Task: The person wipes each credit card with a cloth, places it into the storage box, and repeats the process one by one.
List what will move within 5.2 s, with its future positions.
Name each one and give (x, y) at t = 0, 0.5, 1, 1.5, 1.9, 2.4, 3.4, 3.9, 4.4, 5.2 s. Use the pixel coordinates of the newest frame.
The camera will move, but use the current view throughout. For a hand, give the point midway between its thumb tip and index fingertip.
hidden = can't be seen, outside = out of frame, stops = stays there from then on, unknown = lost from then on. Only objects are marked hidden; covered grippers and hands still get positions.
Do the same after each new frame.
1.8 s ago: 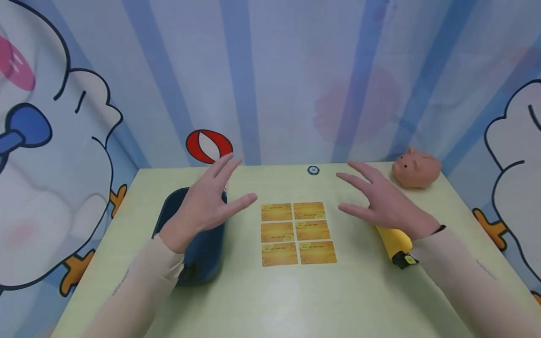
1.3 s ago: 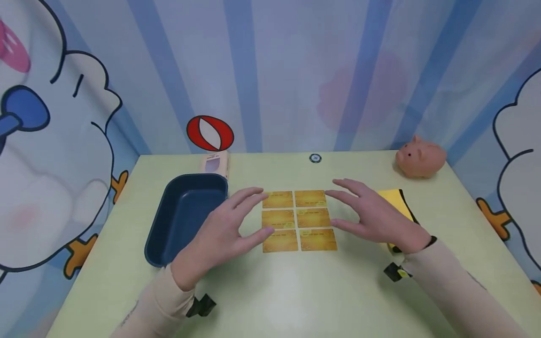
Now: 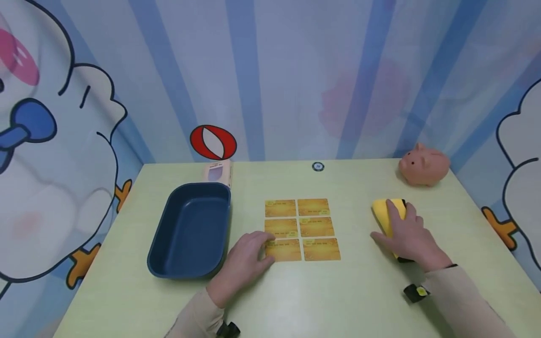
yellow cloth with black trim: (392, 223) (394, 224) (394, 221) (394, 222) (395, 221) (397, 220) (347, 199) (311, 198) (299, 199) (312, 195)
gold credit card: (283, 250) (283, 253) (282, 256) (282, 255) (282, 257) (282, 244) (297, 205) hidden hidden (284, 197)
left hand: (274, 243) (274, 245) (273, 246) (274, 248) (274, 247) (275, 235) (287, 198) (292, 196) (289, 192) (284, 192)
right hand: (371, 215) (372, 213) (374, 210) (373, 210) (375, 209) (380, 205) (328, 183) (298, 198) (287, 202) (298, 196)

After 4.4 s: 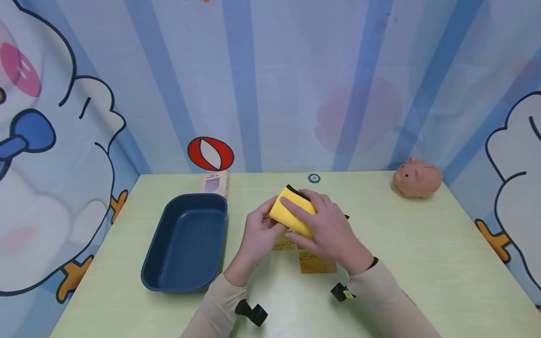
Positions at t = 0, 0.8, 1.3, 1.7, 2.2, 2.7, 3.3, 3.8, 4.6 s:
yellow cloth with black trim: (293, 212) (303, 206) (311, 201) (314, 200) (324, 195) (325, 195) (323, 195) (310, 203) (294, 216)
gold credit card: hidden (280, 209) (285, 207) (284, 206) (287, 206) (291, 211) (290, 206) (285, 211) hidden
left hand: (285, 203) (280, 203) (276, 201) (274, 200) (274, 201) (279, 208) (281, 209) (282, 205) (285, 208)
right hand: (283, 214) (294, 208) (300, 204) (304, 202) (313, 196) (313, 196) (311, 197) (300, 206) (286, 216)

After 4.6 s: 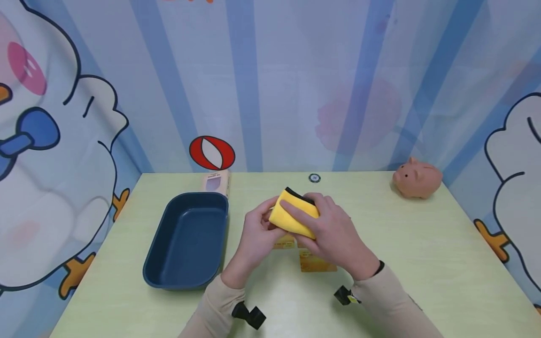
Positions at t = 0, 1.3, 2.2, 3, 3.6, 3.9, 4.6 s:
yellow cloth with black trim: (294, 214) (314, 201) (324, 198) stops
gold credit card: hidden (283, 207) (234, 203) (203, 212) (206, 218) (207, 221) (208, 224)
left hand: (286, 207) (275, 199) (228, 195) (203, 204) (203, 209) stops
right hand: (286, 215) (306, 202) (314, 199) stops

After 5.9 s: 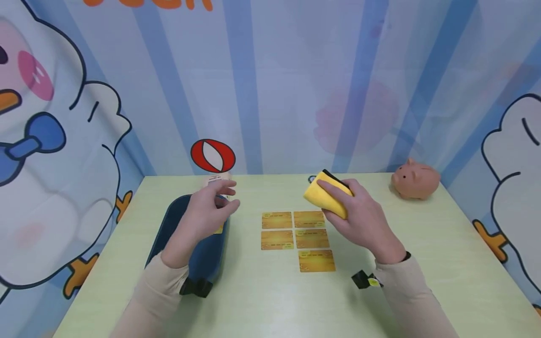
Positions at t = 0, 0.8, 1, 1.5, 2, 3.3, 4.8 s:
yellow cloth with black trim: (328, 195) (330, 193) (329, 194) (328, 195) (326, 196) (328, 196) (312, 205)
gold credit card: (277, 239) (277, 239) (277, 239) (277, 239) (278, 240) (279, 242) (284, 214)
left hand: (240, 191) (286, 212) (285, 217) (278, 226) (275, 232) (274, 237) (283, 210)
right hand: (319, 195) (320, 194) (320, 194) (319, 195) (317, 196) (317, 196) (303, 205)

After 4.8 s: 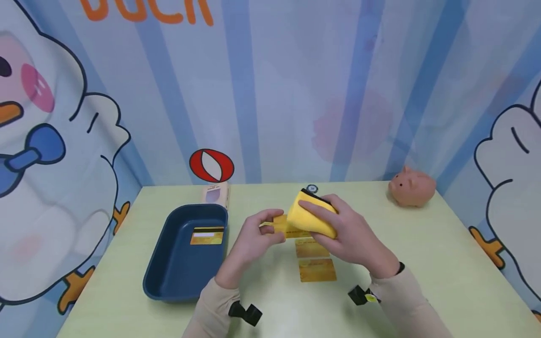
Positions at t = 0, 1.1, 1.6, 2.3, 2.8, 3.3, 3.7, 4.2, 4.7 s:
yellow cloth with black trim: (312, 214) (298, 226) (296, 224) (303, 220) (307, 217) (313, 213) (317, 212) (322, 208) (321, 209)
gold credit card: (285, 223) hidden hidden (278, 219) (279, 217) (276, 214) (278, 214) (284, 219) (286, 224)
left hand: (283, 219) (291, 222) (290, 219) (284, 212) (277, 209) (268, 206) (268, 207) (272, 212) (274, 215)
right hand: (303, 214) (290, 227) (285, 227) (294, 220) (298, 217) (303, 214) (306, 211) stops

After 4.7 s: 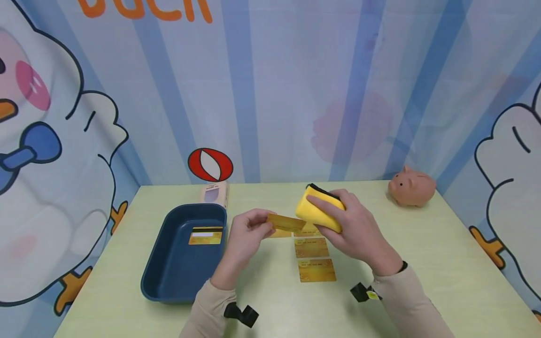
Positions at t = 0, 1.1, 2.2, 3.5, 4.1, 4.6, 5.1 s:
yellow cloth with black trim: (320, 208) (320, 209) (317, 211) (300, 226) (303, 219) (307, 211) (315, 204)
gold credit card: (286, 223) (288, 223) (287, 215) hidden (270, 216) (256, 208) (208, 199)
left hand: (274, 215) (277, 216) (280, 216) (287, 216) (265, 209) (245, 205) (202, 197)
right hand: (309, 209) (308, 210) (305, 212) (291, 227) (294, 219) (298, 212) (305, 206)

